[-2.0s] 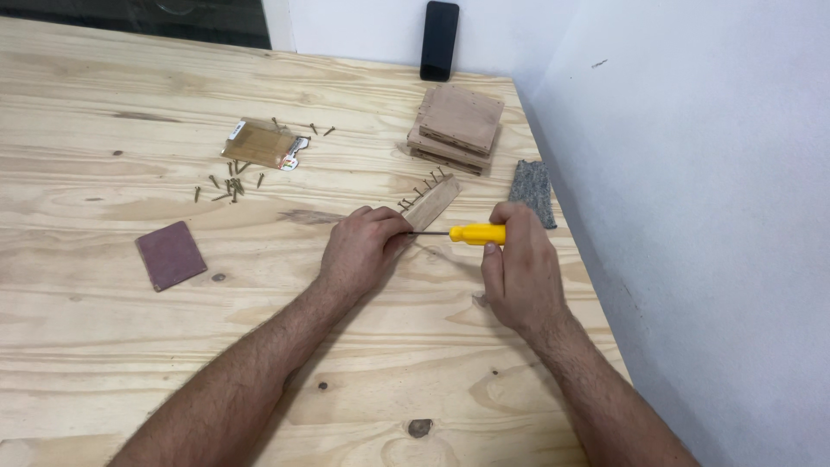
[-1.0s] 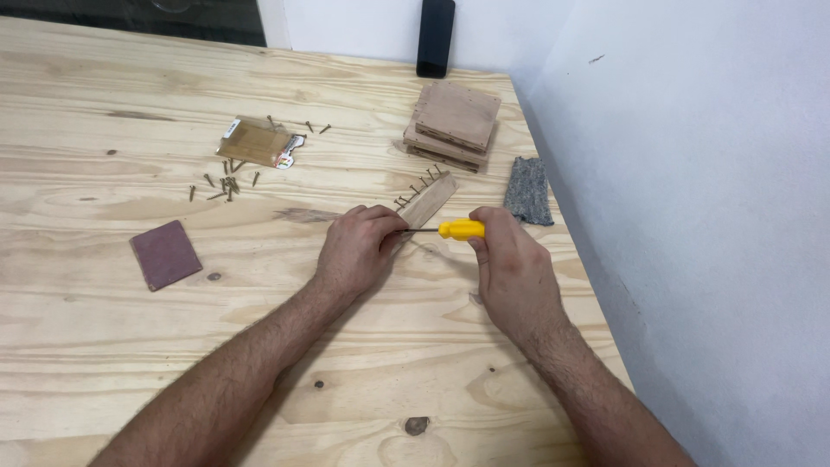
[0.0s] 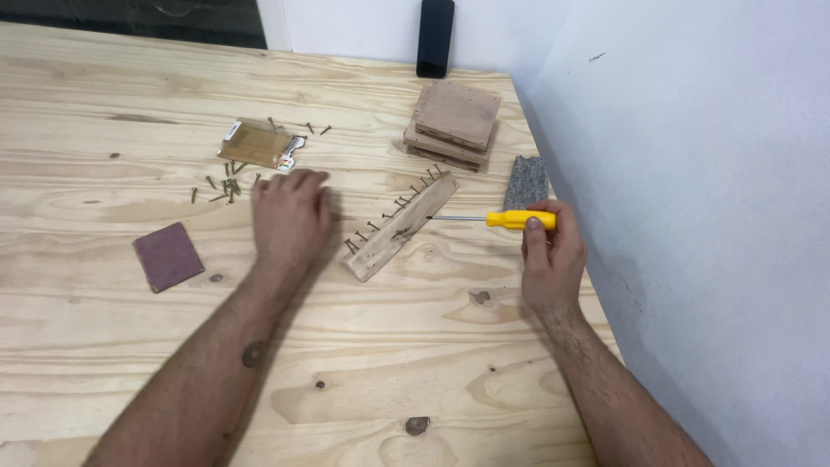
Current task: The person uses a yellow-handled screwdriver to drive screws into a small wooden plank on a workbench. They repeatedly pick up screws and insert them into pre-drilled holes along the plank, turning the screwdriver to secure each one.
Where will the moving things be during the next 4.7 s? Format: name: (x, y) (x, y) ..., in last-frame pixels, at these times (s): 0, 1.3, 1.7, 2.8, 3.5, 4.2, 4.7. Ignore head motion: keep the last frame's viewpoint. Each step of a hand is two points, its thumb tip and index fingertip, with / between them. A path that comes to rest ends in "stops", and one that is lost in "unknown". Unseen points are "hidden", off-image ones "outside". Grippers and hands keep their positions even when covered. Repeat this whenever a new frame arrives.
yellow-handled screwdriver: (497, 219) (484, 229) (486, 225) (444, 250) stops
brass screw: hidden (397, 226) (402, 221) (383, 254) (382, 252) stops
left hand: (330, 195)/(331, 179) (393, 222)/(399, 216) (392, 221)/(397, 218) (383, 258)/(384, 251) (376, 257)/(383, 251) (382, 252)/(383, 251) (357, 281)/(378, 229)
right hand: (536, 218)/(530, 211) (535, 234)/(524, 217) (537, 236)/(528, 217) (481, 256)/(473, 228) (482, 254)/(475, 229) (480, 254)/(473, 230) (474, 255)/(477, 235)

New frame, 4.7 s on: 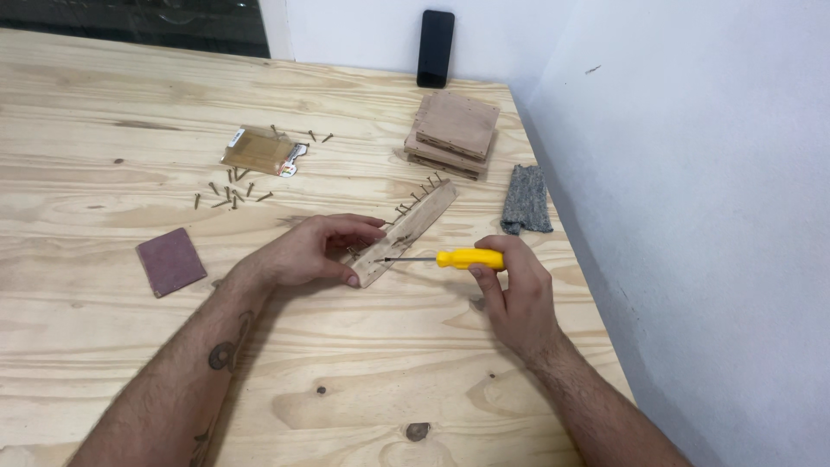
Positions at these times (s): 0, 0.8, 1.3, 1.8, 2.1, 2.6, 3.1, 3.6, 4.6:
yellow-handled screwdriver: (447, 259) (467, 260) (461, 260) (464, 257) (468, 259) (459, 257) (465, 257) (455, 259) (463, 249)
brass screw: (381, 261) (400, 264) stops
left hand: (361, 287)/(382, 236) (381, 294)/(396, 238) stops
right hand: (478, 262)/(480, 242) (504, 248)/(512, 260) (492, 259)/(504, 255) (516, 248)/(493, 234) (512, 249)/(508, 254) (488, 257)/(497, 245) (500, 246)/(508, 250) (479, 259)/(477, 247) (485, 248)/(501, 237)

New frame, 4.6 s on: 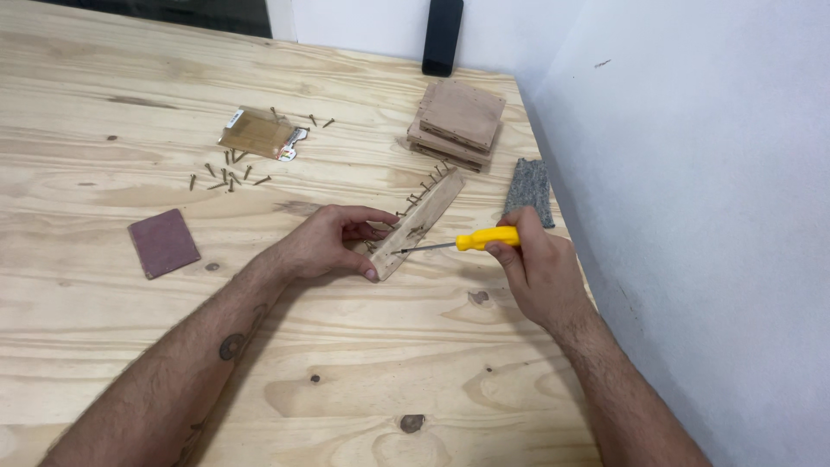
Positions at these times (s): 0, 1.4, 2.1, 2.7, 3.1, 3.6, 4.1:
yellow-handled screwdriver: (466, 243) (486, 240) (484, 248) (475, 258) (468, 258) (454, 259) (452, 254)
brass screw: (262, 180) hidden (406, 235) (405, 240) (404, 255) (394, 254) (388, 252)
left hand: (380, 281)/(396, 218) (282, 186)/(292, 181) (402, 233)/(405, 231) (401, 237)/(407, 236) (405, 254)/(407, 253) (394, 255)/(391, 251) (378, 234)/(386, 230)
right hand: (489, 242)/(505, 232) (525, 235)/(518, 230) (528, 255)/(523, 240) (509, 272)/(506, 254) (493, 268)/(507, 245) (472, 271)/(483, 248) (476, 266)/(486, 244)

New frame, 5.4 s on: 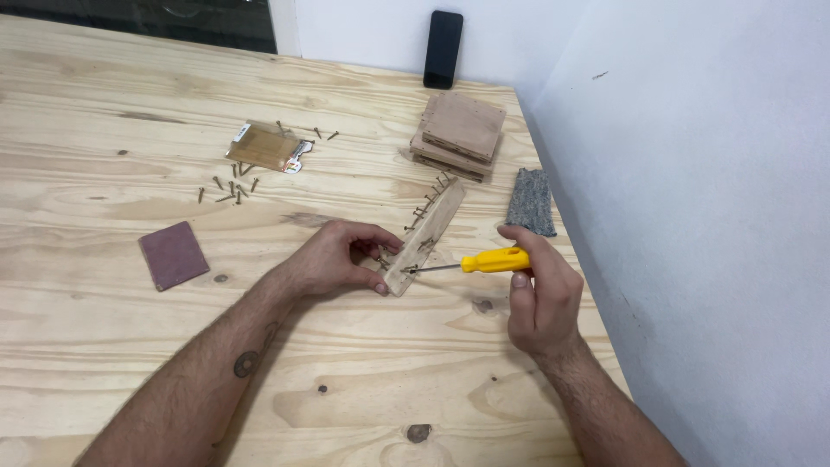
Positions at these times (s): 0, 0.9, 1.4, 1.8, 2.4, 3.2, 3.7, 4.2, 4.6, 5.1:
yellow-handled screwdriver: (472, 263) (464, 265) (463, 265) (458, 266) (459, 256) (491, 253) (500, 242) (500, 240) (499, 258) (489, 260)
small wooden plank with screws: (425, 237) (423, 235) (424, 236) (422, 235) (411, 222) stops
brass screw: (409, 271) (406, 265) (407, 266) (406, 264) (401, 255) (407, 258) (407, 258) (407, 258) hidden hidden
left hand: (386, 296)/(396, 249) (383, 292)/(394, 247) (386, 291)/(397, 247) (384, 290)/(394, 248) (384, 282)/(393, 241) (376, 248)/(381, 224) (274, 199)/(277, 201) (364, 210)/(377, 210) (408, 266)/(412, 248) (409, 270)/(406, 256)
right hand: (523, 269)/(501, 231) (490, 267)/(494, 258) (499, 266)/(488, 252) (469, 269)/(488, 264) (488, 261)/(480, 244) (535, 230)/(525, 242) (541, 226)/(527, 231) (560, 232)/(535, 232) (565, 247)/(538, 242) (543, 248)/(523, 247)

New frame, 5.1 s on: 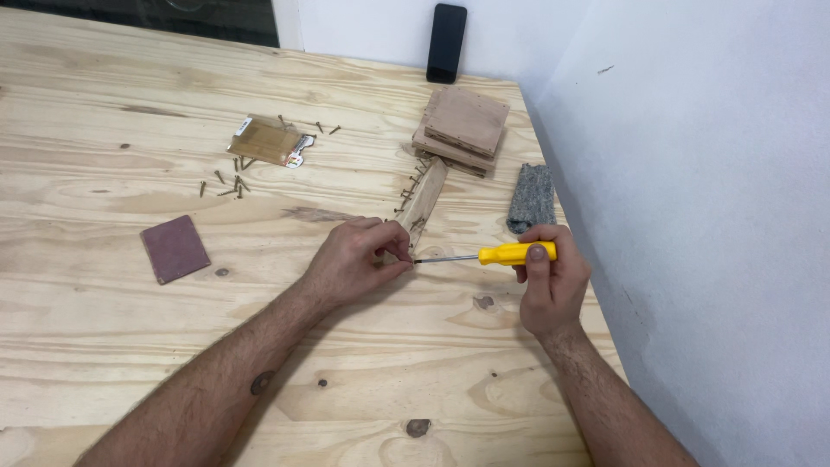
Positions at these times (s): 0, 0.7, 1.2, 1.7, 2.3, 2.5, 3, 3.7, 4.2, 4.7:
yellow-handled screwdriver: (489, 256) (477, 257) (472, 258) (472, 257) (470, 256) (470, 255) stops
left hand: (408, 265)/(405, 251) (396, 257)/(396, 250) (392, 266)/(395, 257) (404, 268)/(403, 261) (381, 262)/(395, 248) (385, 272)/(389, 253) (400, 263)/(396, 260) stops
right hand: (543, 244)/(523, 242) (519, 247)/(506, 241) (514, 248)/(502, 242) (514, 249)/(501, 241) (508, 248)/(499, 241) (508, 247)/(500, 241) (499, 247)/(498, 235) (490, 250)/(511, 250) (489, 244)/(506, 247) (494, 245)/(511, 244)

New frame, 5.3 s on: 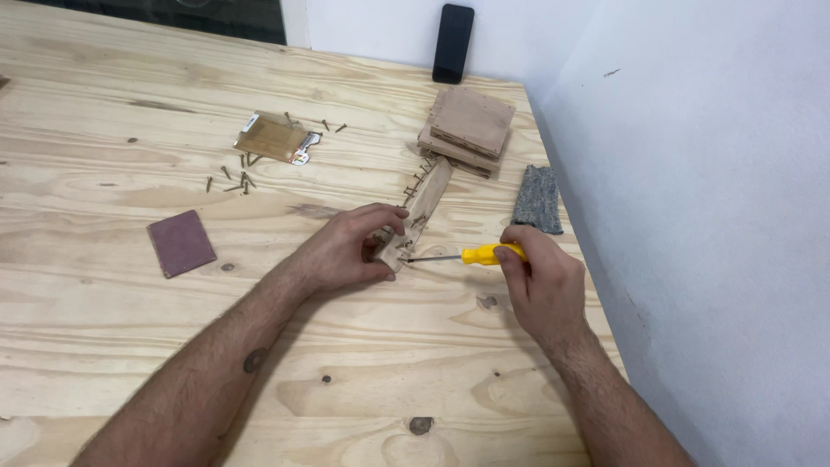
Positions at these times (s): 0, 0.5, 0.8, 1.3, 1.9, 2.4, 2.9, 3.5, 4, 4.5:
yellow-handled screwdriver: (472, 256) (472, 259) (465, 265) (463, 276) (449, 285) (450, 285) (449, 284) (452, 278) (450, 283) (456, 283)
right hand: (498, 247)/(503, 240) (499, 255)/(515, 254) (490, 274)/(485, 256) (475, 281)/(506, 286) (490, 316)/(469, 296) (453, 312)/(480, 301) (448, 300)/(484, 300) (463, 301)/(462, 273) (452, 299)/(468, 291) (466, 289)/(478, 284)

